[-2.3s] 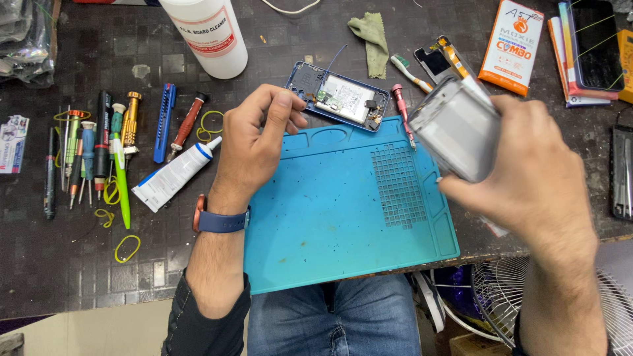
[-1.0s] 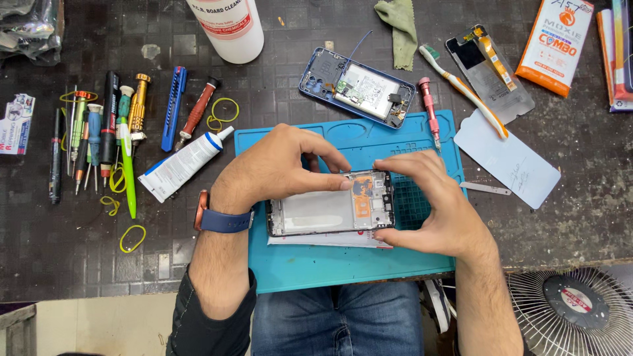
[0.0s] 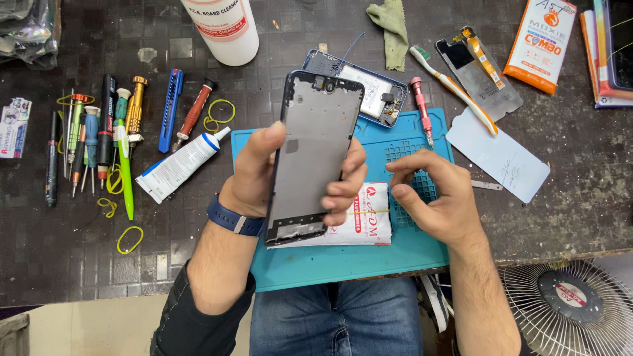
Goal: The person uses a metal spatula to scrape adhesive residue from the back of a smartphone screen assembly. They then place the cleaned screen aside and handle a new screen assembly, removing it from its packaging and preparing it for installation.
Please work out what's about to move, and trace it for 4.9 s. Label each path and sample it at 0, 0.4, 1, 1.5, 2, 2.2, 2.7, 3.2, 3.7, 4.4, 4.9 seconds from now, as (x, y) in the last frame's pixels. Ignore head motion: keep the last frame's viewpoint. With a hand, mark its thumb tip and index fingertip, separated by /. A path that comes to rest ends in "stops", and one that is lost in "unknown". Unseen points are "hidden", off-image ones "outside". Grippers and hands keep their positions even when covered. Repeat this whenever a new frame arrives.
phone mid-frame with grey metal plate: (315, 158) (339, 177) (359, 190) (363, 195) (369, 190) (378, 172) (394, 174) (385, 173) (384, 176) (399, 169) (396, 170)
left hand: (266, 117)/(345, 172) (315, 172)/(348, 178) (342, 182)/(359, 193) (344, 185)/(359, 196) (350, 182)/(369, 186) (360, 175)/(372, 162) (373, 183)/(384, 152) (371, 180)/(381, 150) (369, 182)/(375, 141) (357, 168)/(362, 135) (357, 172)/(363, 134)
right hand: (391, 187)/(394, 169) (392, 189)/(395, 181) (393, 227)/(395, 213) (396, 226)/(401, 218) (410, 224)/(405, 208) (425, 197)/(422, 193) (427, 179)/(439, 167) (421, 180)/(431, 178) (413, 189)/(416, 190) (395, 196)/(396, 206) (398, 197)/(399, 208)

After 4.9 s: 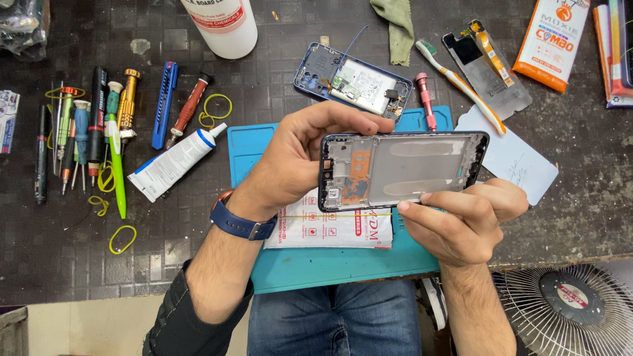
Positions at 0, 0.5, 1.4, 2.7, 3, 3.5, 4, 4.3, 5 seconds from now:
phone mid-frame with grey metal plate: (402, 171) (401, 170) (395, 167) (397, 192) (405, 190) (404, 189) (404, 191) (409, 184) (411, 172)
left hand: (360, 173)/(368, 133) (364, 172)/(370, 134) (376, 186)/(382, 128) (372, 188)/(368, 120) (370, 192)/(367, 145) (373, 192)/(376, 171) (373, 194)/(376, 174) (378, 187)/(380, 166) (375, 186)/(364, 174)
right hand: (402, 197)/(403, 210) (406, 196)/(405, 212) (405, 193)/(420, 205) (402, 212)/(427, 200) (413, 210)/(436, 194) (411, 211)/(434, 193) (409, 210)/(433, 192) (409, 200)/(445, 189) (434, 172)/(458, 188)

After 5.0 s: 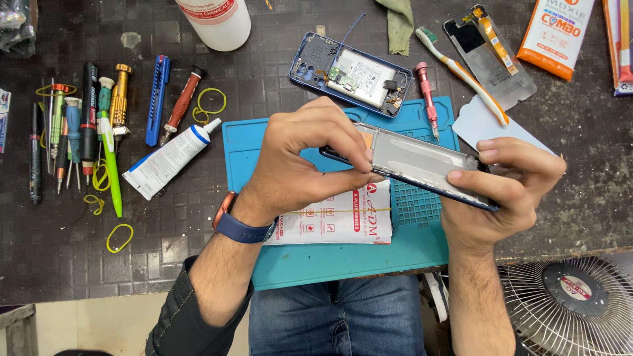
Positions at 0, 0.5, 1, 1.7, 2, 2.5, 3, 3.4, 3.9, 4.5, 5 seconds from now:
phone mid-frame with grey metal plate: (410, 165) (425, 149) (445, 164) (448, 187) (457, 188) (450, 180) (350, 200) (352, 205) stops
white ADM padded screen sleeve: (331, 215) (331, 215) (331, 215) (331, 215) (347, 210) (342, 215) (338, 213) (335, 211) (330, 209) (353, 206) (344, 217)
white ADM padded screen sleeve: hidden hidden hidden hidden hidden (371, 258) (185, 157) (223, 168) (376, 212) (400, 203) (386, 217)
new black phone screen assembly: hidden hidden hidden hidden hidden (369, 214) (365, 211) (361, 207) (355, 203) (385, 203) (371, 215)
yellow rubber band: (334, 211) (334, 211) (334, 211) (334, 211) (362, 207) (345, 211) (190, 151) (232, 157) (342, 207) (364, 210) (360, 218)
left hand: (374, 180)/(361, 169) (373, 179)/(362, 176) (372, 194)/(374, 155) (379, 226)/(377, 84) (350, 254)/(382, 165) (327, 253)/(362, 176) (111, 172)/(200, 81) (160, 167)/(249, 93) (365, 246)/(342, 149) (368, 233)/(370, 152) (361, 247)/(373, 161)
right hand: (435, 165)/(459, 181) (458, 165)/(468, 185) (458, 173)/(473, 209) (477, 214)/(489, 227) (472, 208)/(489, 226) (467, 207)/(484, 220) (398, 237)/(401, 223) (401, 253)/(400, 244) (404, 235)/(412, 231) (429, 226)/(437, 208) (382, 209)/(392, 200)

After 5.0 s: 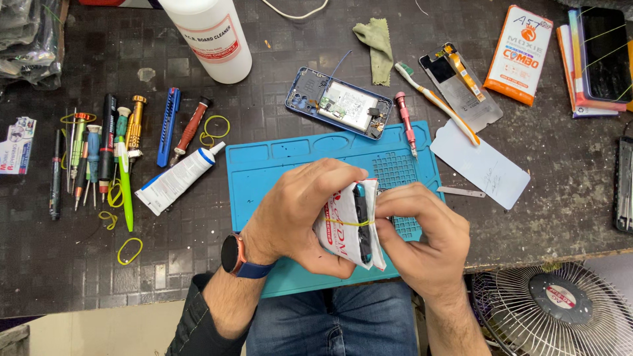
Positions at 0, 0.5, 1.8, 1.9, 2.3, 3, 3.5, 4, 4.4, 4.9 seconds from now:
white ADM padded screen sleeve: (338, 223) (332, 218) (257, 204) (251, 205) (248, 199) (260, 179) (286, 185) (300, 179) (296, 182) (294, 169)
white ADM padded screen sleeve: (375, 223) (365, 218) (274, 172) (258, 168) (258, 166) (294, 170) (310, 173) (382, 173) (462, 157) (465, 162)
new black phone screen assembly: (362, 222) (354, 215) hidden hidden hidden (244, 149) (275, 147) (285, 162) (300, 179) (299, 167)
yellow rubber band: (352, 223) (350, 215) hidden hidden hidden (430, 192) stops
yellow rubber band: hidden hidden hidden hidden hidden hidden (275, 137) (300, 166) (299, 178) (299, 164)
left hand: (355, 254)/(361, 174) (348, 256)/(350, 169) (273, 190)/(275, 99) (243, 176)/(258, 97) (243, 170)/(248, 97) (313, 188)/(280, 113) (328, 209)/(306, 112) (336, 208)/(309, 120) (338, 204)/(293, 109) (340, 184)/(281, 108)
right hand: (373, 219)/(381, 210) (369, 217)/(371, 213) (321, 271)/(350, 284) (331, 270)/(358, 282) (424, 210)/(441, 214) (366, 244)/(390, 195) (340, 248)/(348, 195) (433, 223)/(423, 210) (507, 197)/(504, 184) (497, 201)/(522, 187)

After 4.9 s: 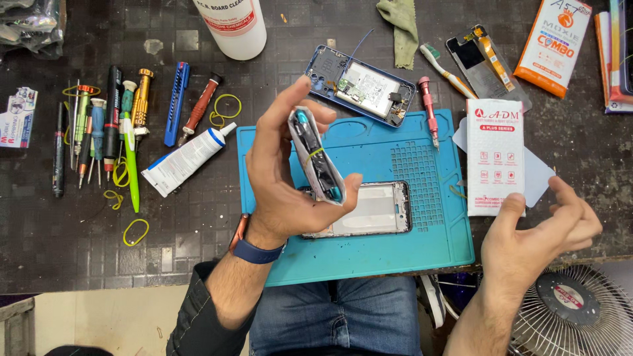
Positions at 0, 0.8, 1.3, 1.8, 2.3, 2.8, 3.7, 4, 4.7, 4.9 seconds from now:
white ADM padded screen sleeve: (316, 160) (353, 205) (344, 195) (330, 180) (331, 188) (272, 155) (259, 148) (276, 171) (315, 181) (341, 166)
new black phone screen assembly: (316, 155) (372, 202) (367, 192) (322, 156) (322, 141) (210, 107) (203, 103) (260, 143) (259, 143) (277, 140)
yellow rubber band: (316, 152) (371, 203) (371, 234) (349, 234) (343, 238) (394, 246) (496, 174) (483, 176) stops
left hand: (358, 176)/(301, 89) (380, 232)/(386, 132) (381, 232)/(374, 139) (363, 233)/(333, 109) (346, 238)/(339, 96) (270, 162)/(257, 64) (259, 150)/(242, 68) (290, 193)/(311, 98) (309, 187)/(297, 117) (324, 176)/(312, 102)
right hand: (517, 200)/(548, 187) (384, 196)/(388, 183) (381, 239)/(387, 228) (358, 235)/(364, 226) (348, 238)/(353, 231) (398, 241)/(400, 236) (517, 200)/(512, 209) (444, 213)/(454, 218) (392, 224)/(397, 185) (398, 198)/(414, 157)

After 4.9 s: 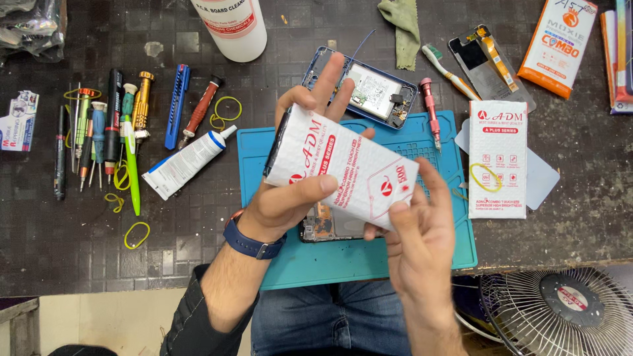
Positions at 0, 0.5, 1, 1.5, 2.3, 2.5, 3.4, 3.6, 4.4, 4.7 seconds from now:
white ADM padded screen sleeve: (341, 168) (392, 126) (411, 149) (434, 174) (397, 117) (408, 118) (442, 112) (450, 111) (475, 112) (481, 111)
new black phone screen assembly: (277, 141) hidden hidden hidden hidden (343, 171) (349, 141) (346, 136) (343, 129) (327, 120)
left hand: (324, 179)/(312, 104) (334, 128)/(349, 125) (348, 140)/(361, 140) (363, 151)/(383, 159) (336, 128)/(345, 121) (345, 133)/(353, 127) (340, 129)/(350, 118) (330, 123)/(341, 114) (306, 115)/(314, 103) (270, 106)/(280, 94)
right hand: (399, 200)/(416, 159) (468, 118)/(466, 108) (487, 207)/(487, 91) (521, 248)/(498, 81) (480, 107)/(480, 114) (489, 108)/(488, 113) (519, 103)/(517, 107) (525, 106)/(519, 107) (542, 111)/(539, 113) (548, 111)/(544, 110)

